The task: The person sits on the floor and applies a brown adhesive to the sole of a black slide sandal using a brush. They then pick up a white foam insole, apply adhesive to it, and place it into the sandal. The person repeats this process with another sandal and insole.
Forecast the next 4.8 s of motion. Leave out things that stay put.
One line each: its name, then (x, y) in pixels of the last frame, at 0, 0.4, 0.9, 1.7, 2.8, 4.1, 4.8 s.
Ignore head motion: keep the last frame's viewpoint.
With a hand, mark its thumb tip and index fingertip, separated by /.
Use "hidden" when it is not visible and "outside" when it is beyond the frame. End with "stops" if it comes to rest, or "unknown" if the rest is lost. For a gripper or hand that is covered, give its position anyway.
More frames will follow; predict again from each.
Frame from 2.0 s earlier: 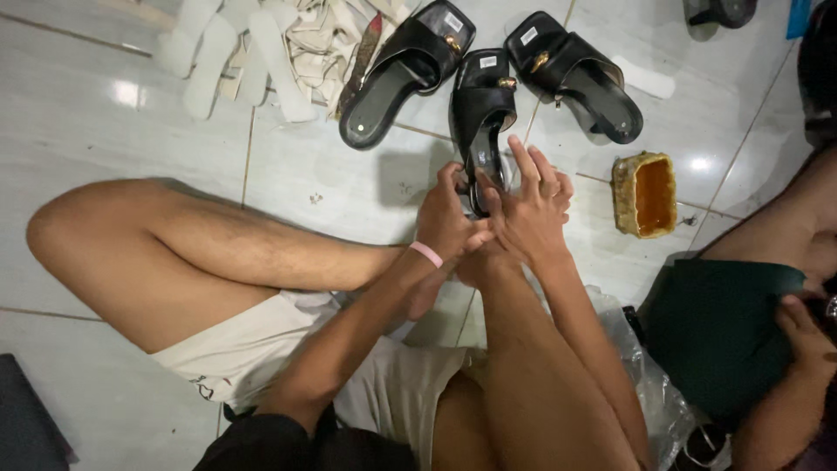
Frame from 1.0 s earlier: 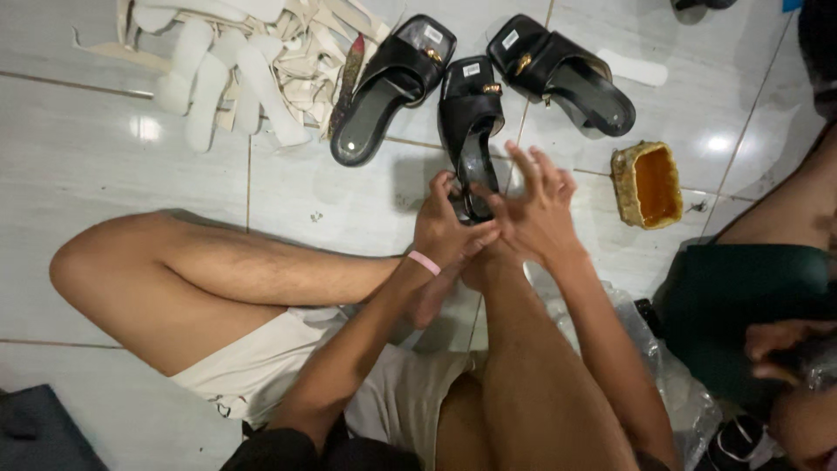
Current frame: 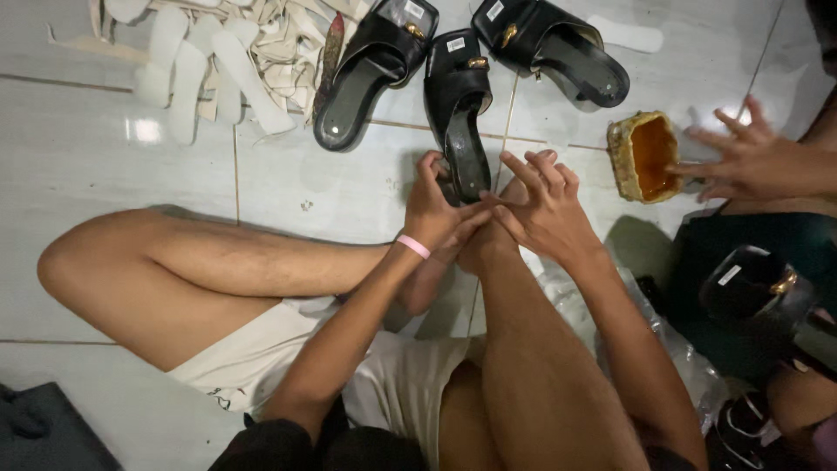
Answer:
black slide sandal with gold buckle: (458, 115) (456, 113) (443, 124) stops
white foam insoles: (250, 82) (250, 82) (250, 82) (341, 196) hidden (495, 148) (444, 219)
left hand: (492, 205)/(437, 151) (483, 204)/(432, 146) (250, 130)/(225, 126) (309, 206)/(271, 169) (66, 96)/outside (508, 162)/(498, 146) (443, 190)/(460, 212)
right hand: (495, 207)/(484, 188) (519, 186)/(512, 171) (517, 163)/(512, 151) (508, 176)/(518, 147) (473, 154)/(472, 135) (496, 191)/(505, 165) (465, 228)/(438, 188)

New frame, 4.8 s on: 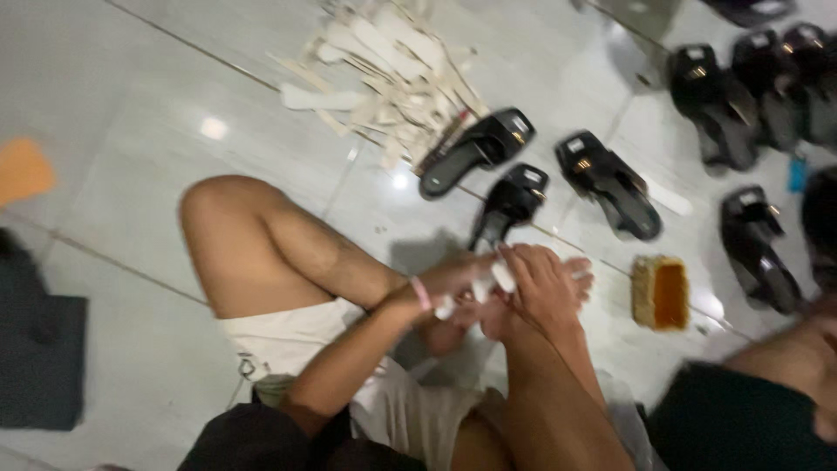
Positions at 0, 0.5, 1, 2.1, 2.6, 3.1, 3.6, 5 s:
white foam insoles: (481, 284) (485, 247) (557, 260) (578, 251) (571, 234) (571, 229) (589, 241) (612, 243)
left hand: (499, 256)/(504, 279) (491, 210)/(506, 233) (565, 257)/(557, 230) (583, 256)/(586, 228) (538, 258)/(537, 236) (336, 118)/(331, 97) (557, 251)/(585, 226) (621, 233)/(632, 226)
right hand: (506, 291)/(500, 252) (524, 270)/(552, 242) (552, 264)/(575, 243) (565, 262)/(564, 245) (566, 242)/(590, 221) (561, 246)/(579, 223) (576, 251)/(603, 233) (600, 247)/(624, 227)

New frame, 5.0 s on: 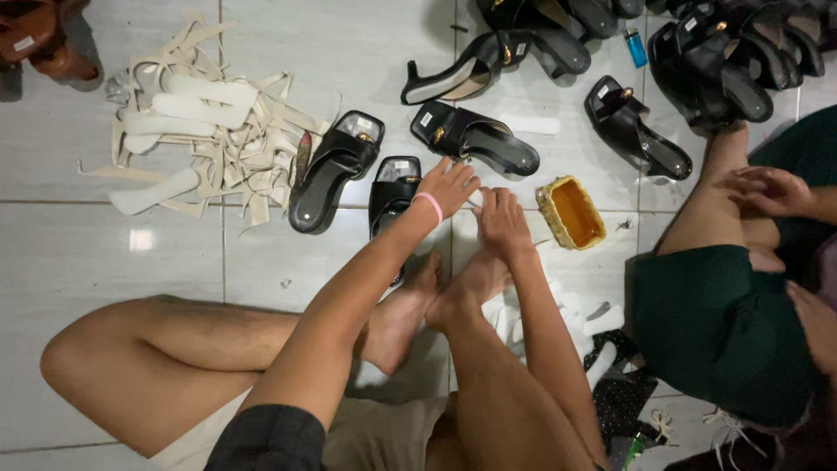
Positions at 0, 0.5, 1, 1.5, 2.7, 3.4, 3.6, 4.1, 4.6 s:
white foam insoles: (476, 198) (467, 210) (433, 217) (336, 234) (269, 265) (289, 276) (362, 240) (427, 203) (449, 199)
glue brush with red-tipped handle: (301, 164) (301, 164) (301, 164) (301, 164) (342, 158) (449, 231) (499, 254) (483, 253) (494, 264)
left hand: (479, 184)/(487, 173) (462, 206)/(451, 180) (430, 229)/(431, 219) (344, 248)/(323, 207) (275, 276)/(244, 237) (283, 289)/(262, 231) (349, 263)/(340, 196) (423, 216)/(388, 136) (449, 213)/(413, 156)
right hand: (467, 206)/(478, 177) (473, 234)/(475, 207) (439, 241)/(440, 203) (368, 219)/(357, 166) (320, 166)/(306, 102) (465, 176)/(445, 161) (490, 226)/(516, 186) (443, 264)/(457, 232) (471, 253)/(489, 216)

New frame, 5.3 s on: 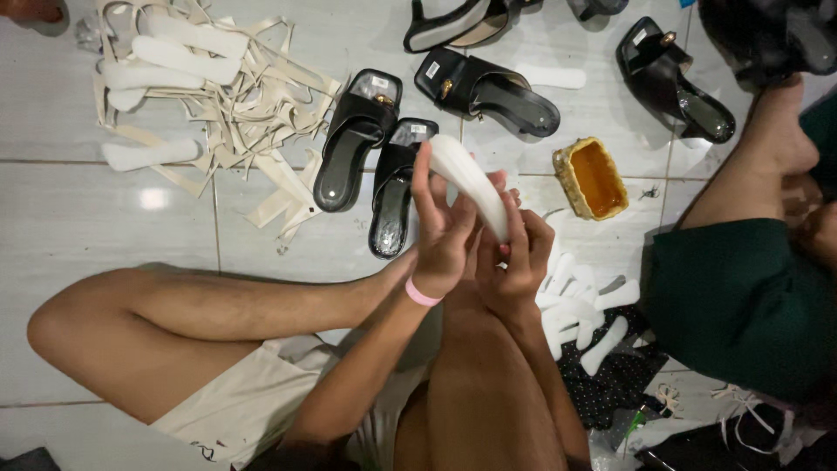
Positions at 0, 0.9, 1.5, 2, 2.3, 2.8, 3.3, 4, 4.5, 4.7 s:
white foam insoles: (472, 184) (496, 192) (511, 188) (508, 196) (494, 199) (476, 210) (474, 233) (486, 252) stops
glue brush with red-tipped handle: (504, 249) (529, 209) (542, 208) (541, 222) (530, 231) (532, 245) (663, 232) (636, 183) (681, 206) (682, 203)
left hand: (472, 201)/(431, 151) (486, 205)/(468, 151) (496, 183)/(516, 152) (494, 222)/(474, 188) (500, 232)/(499, 202) (483, 230)/(476, 186) (467, 255)/(470, 195) (479, 267)/(483, 214) (484, 270)/(490, 215) (484, 268)/(490, 214)
right hand: (492, 228)/(511, 200) (504, 218)/(518, 190) (515, 200)/(519, 181) (518, 224)/(528, 201) (504, 236)/(507, 212) (520, 242)/(537, 205) (666, 232)/(674, 218) (631, 182)/(636, 180) (682, 199)/(681, 197) (682, 197)/(686, 195)

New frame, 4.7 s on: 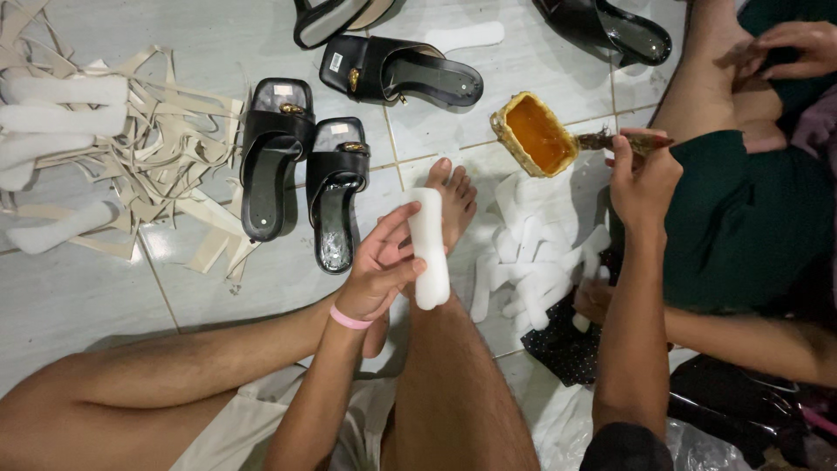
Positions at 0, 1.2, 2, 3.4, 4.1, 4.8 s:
white foam insoles: (428, 247) (406, 238) (394, 228) (393, 237) (389, 235) (399, 225)
glue brush with red-tipped handle: (623, 141) (508, 213) (461, 231) (467, 298) (459, 318) (483, 284)
left hand: (421, 267)/(418, 206) (398, 268)/(397, 192) (387, 256)/(387, 185) (381, 264)/(391, 191) (385, 264)/(395, 196) (389, 252)/(399, 179)
right hand: (620, 135)/(624, 131) (491, 217)/(505, 199) (450, 250)/(449, 230) (478, 306)/(467, 290) (475, 325)/(449, 292) (479, 301)/(471, 275)

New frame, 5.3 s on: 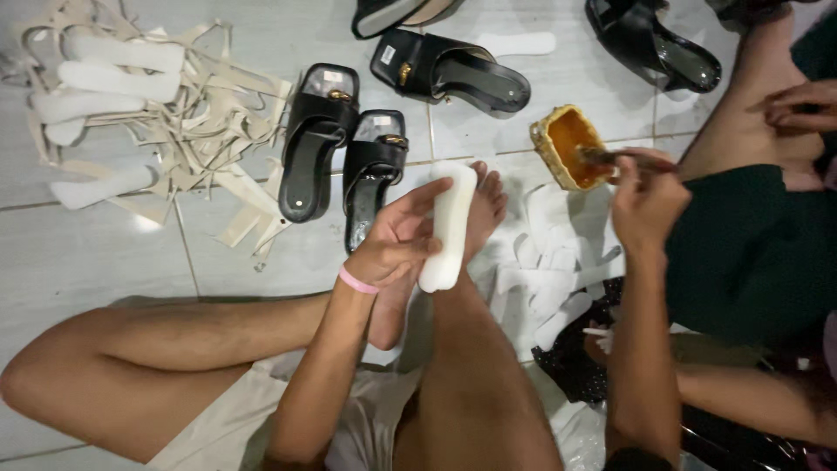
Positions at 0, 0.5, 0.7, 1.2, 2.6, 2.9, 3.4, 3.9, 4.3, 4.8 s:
white foam insoles: (449, 226) (445, 229) (449, 228) (451, 221) (443, 210) (450, 214) (457, 232) (461, 242) (442, 223) (455, 227)
glue brush with red-tipped handle: (625, 160) (628, 157) (662, 170) (631, 187) (518, 276) (538, 321) (600, 211) (602, 200) (538, 325) (577, 233)
left hand: (436, 249)/(448, 184) (436, 252)/(447, 186) (438, 251)/(449, 185) (442, 245)/(453, 178) (436, 233)/(448, 165) (442, 241)/(456, 169) (445, 262)/(469, 193) (443, 272)/(470, 202) (433, 248)/(449, 179) (441, 251)/(460, 179)
right hand: (628, 155)/(628, 151) (627, 154)/(629, 148) (660, 165)/(661, 160) (632, 191)/(640, 189) (512, 274)/(522, 249) (524, 330)/(516, 301) (607, 228)/(584, 203) (583, 203)/(600, 169) (514, 321)/(523, 273) (571, 247)/(556, 225)

